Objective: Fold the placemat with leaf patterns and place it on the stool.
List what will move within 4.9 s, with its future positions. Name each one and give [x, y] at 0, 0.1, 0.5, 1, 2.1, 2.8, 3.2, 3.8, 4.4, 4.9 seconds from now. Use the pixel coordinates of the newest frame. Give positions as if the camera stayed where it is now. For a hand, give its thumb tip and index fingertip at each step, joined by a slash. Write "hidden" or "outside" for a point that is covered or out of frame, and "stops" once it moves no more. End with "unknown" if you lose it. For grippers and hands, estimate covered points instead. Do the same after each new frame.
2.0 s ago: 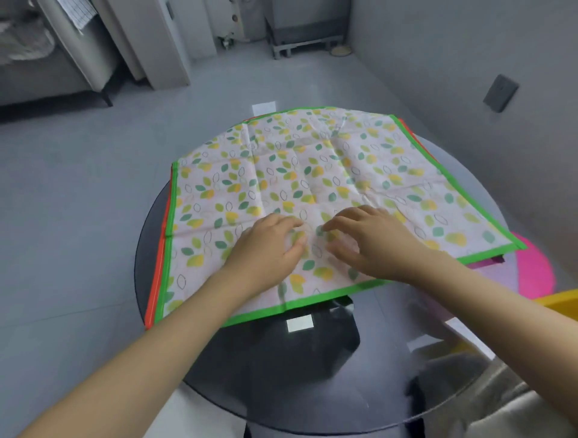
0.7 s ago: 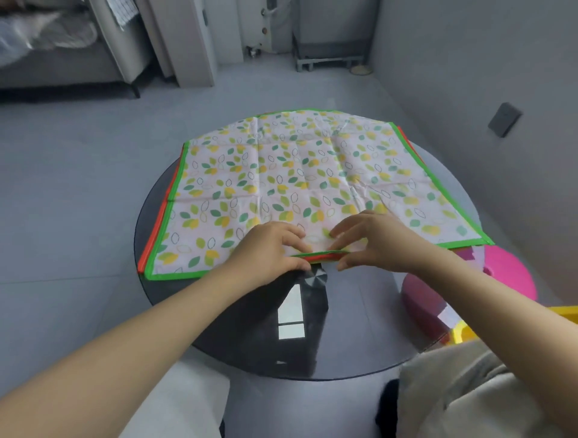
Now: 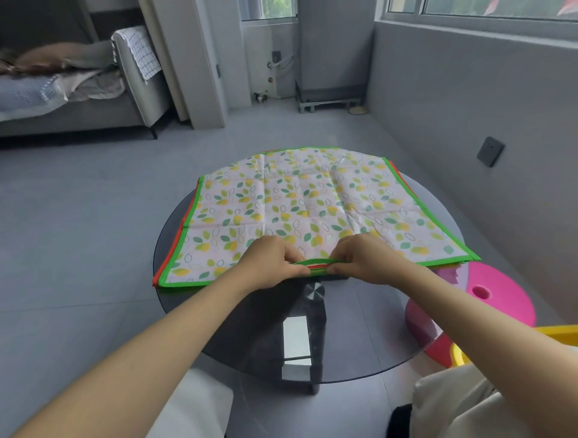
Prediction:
leaf-patterned placemat with green trim: [307, 208] [310, 211] [313, 238] [315, 225] [309, 215] [308, 208] stops
pink checkered placemat with red trim: [172, 248] [169, 256] [163, 280] [310, 297] stops
left hand: [310, 270]/[305, 270] [311, 280]/[303, 280] [319, 333]/[309, 334] [308, 270]/[291, 275] [292, 198]/[289, 194] [313, 228]/[307, 205] [315, 227]/[309, 205] [241, 234]/[236, 212] [289, 257]/[288, 251] [291, 257]/[290, 253]
right hand: [325, 266]/[333, 266] [327, 275]/[333, 274] [335, 328]/[335, 321] [340, 262]/[348, 261] [335, 196]/[333, 194] [366, 219]/[370, 202] [365, 217]/[366, 197] [320, 228]/[321, 207] [333, 258]/[327, 246] [333, 250]/[333, 250]

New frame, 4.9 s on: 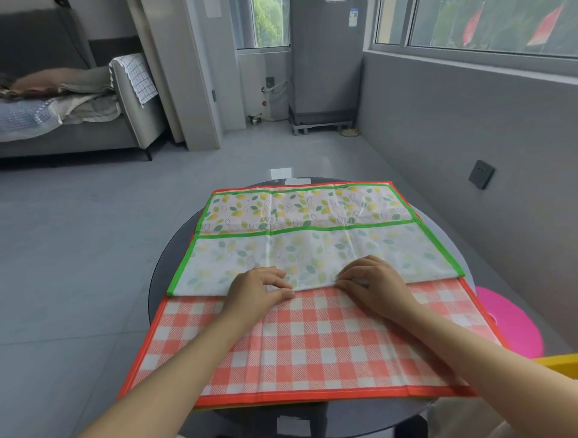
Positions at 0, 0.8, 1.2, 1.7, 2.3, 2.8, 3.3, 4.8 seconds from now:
leaf-patterned placemat with green trim: [309, 236] [329, 294] [322, 292] [322, 292] [318, 291] [330, 289] [341, 344] [321, 326]
left hand: [294, 292]/[292, 287] [317, 378]/[314, 368] [325, 294]/[328, 285] [312, 225]/[310, 220] [309, 209]/[302, 216] [314, 194]/[304, 203] [316, 322]/[304, 327] [318, 296]/[318, 264]
right hand: [336, 283]/[336, 283] [360, 387]/[348, 363] [353, 306]/[344, 290] [361, 232]/[358, 220] [363, 213]/[364, 215] [388, 195]/[392, 201] [417, 310]/[427, 314] [385, 283]/[394, 256]

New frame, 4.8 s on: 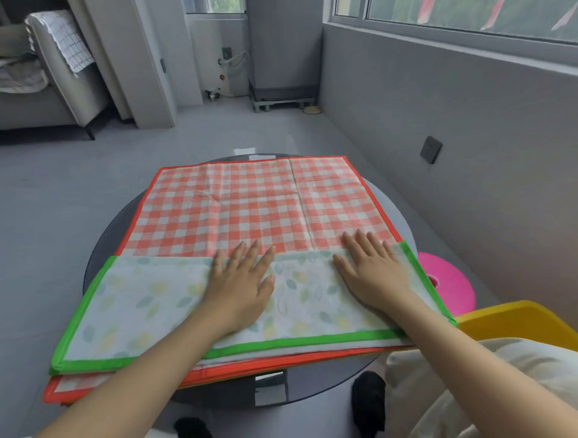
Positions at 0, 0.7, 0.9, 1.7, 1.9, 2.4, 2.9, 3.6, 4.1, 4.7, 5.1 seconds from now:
leaf-patterned placemat with green trim: [271, 303] [271, 303] [271, 303] [272, 305] [267, 304] [260, 307] [300, 305] [331, 296] [324, 297] [296, 280] [253, 272]
left hand: [271, 271]/[271, 240] [260, 266]/[264, 240] [223, 275]/[226, 244] [176, 278]/[162, 262] [154, 275]/[137, 265] [118, 251]/[116, 259] [201, 196]/[199, 206] [317, 257]/[304, 262] [302, 254]/[299, 252] [269, 238]/[261, 240] [210, 257]/[195, 251]
right hand: [336, 254]/[345, 228] [270, 260]/[270, 236] [261, 273]/[268, 241] [206, 283]/[208, 260] [193, 305]/[204, 256] [197, 346]/[206, 260] [243, 300]/[246, 258] [313, 299]/[325, 286] [302, 315]/[319, 294] [294, 299]/[307, 275] [275, 265]/[277, 245]

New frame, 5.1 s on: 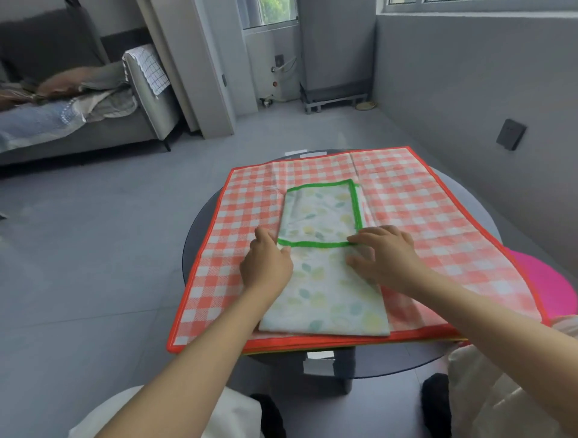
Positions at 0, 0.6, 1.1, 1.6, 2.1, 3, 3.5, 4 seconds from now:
leaf-patterned placemat with green trim: [323, 257] [322, 258] [322, 258] [322, 259] [322, 258] [331, 283] [329, 284] [324, 286]
left hand: [284, 243]/[271, 237] [317, 274]/[305, 242] [303, 254]/[293, 245] [290, 233]/[278, 230] [288, 230]/[281, 233] [277, 238]/[289, 243] [298, 259]/[296, 238] [321, 275]/[315, 242]
right hand: [346, 250]/[345, 233] [329, 279]/[330, 241] [349, 257]/[355, 226] [351, 230]/[360, 220] [353, 231]/[357, 236] [364, 223]/[357, 233] [346, 259]/[345, 239] [330, 276]/[333, 239]

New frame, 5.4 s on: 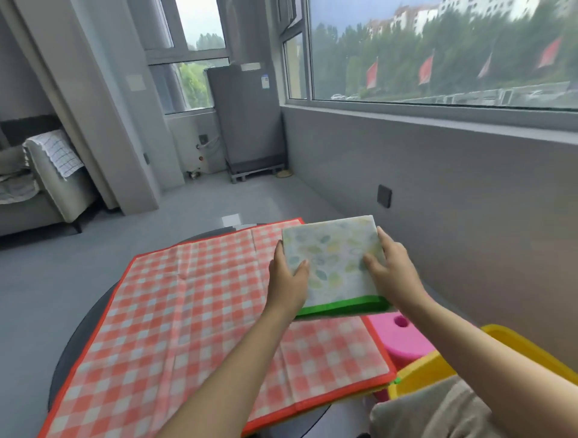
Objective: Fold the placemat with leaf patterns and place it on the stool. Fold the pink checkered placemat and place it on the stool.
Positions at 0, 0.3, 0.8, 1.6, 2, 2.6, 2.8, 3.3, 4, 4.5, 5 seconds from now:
leaf-patterned placemat with green trim: [334, 266] [421, 248] [418, 298] [399, 316] [411, 317] stops
pink checkered placemat with red trim: [226, 321] [226, 321] [226, 321] [226, 321] [226, 321] [226, 321] [226, 321] [226, 321] [225, 307] [218, 325] [233, 307]
left hand: [305, 259]/[291, 238] [394, 242]/[373, 228] [396, 291]/[374, 280] [388, 311]/[370, 299] [408, 262]/[401, 254] [269, 322]/[275, 311] [246, 373]/[252, 364] [252, 418]/[255, 400] [230, 392]/[234, 391] [210, 332]/[201, 348] [217, 294]/[216, 301]
right hand: [365, 253]/[375, 223] [450, 239]/[460, 214] [439, 294]/[450, 275] [416, 313]/[424, 297] [424, 268]/[426, 250] [294, 315]/[290, 300] [276, 358]/[273, 341] [264, 426]/[258, 397] [261, 374]/[263, 373] [252, 307]/[254, 307] [250, 280]/[252, 280]

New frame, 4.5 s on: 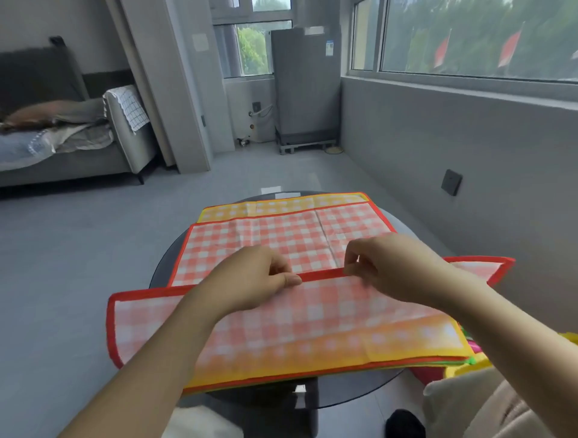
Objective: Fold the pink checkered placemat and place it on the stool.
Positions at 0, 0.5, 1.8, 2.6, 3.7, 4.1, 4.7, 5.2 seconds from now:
pink checkered placemat with red trim: [294, 275] [297, 268] [291, 264] [291, 264] [291, 264] [294, 271] [295, 258] [299, 285]
left hand: [301, 275]/[291, 288] [290, 248]/[286, 254] [309, 283]/[301, 258] [255, 287]/[251, 263] [268, 219]/[266, 215] [261, 207]/[259, 211] [261, 204]/[254, 212] [276, 296]/[268, 304]
right hand: [343, 259]/[342, 261] [321, 240]/[321, 241] [366, 261]/[367, 243] [314, 271]/[307, 252] [306, 215]/[305, 208] [305, 207]/[306, 207] [314, 200]/[318, 203] [343, 286]/[344, 285]

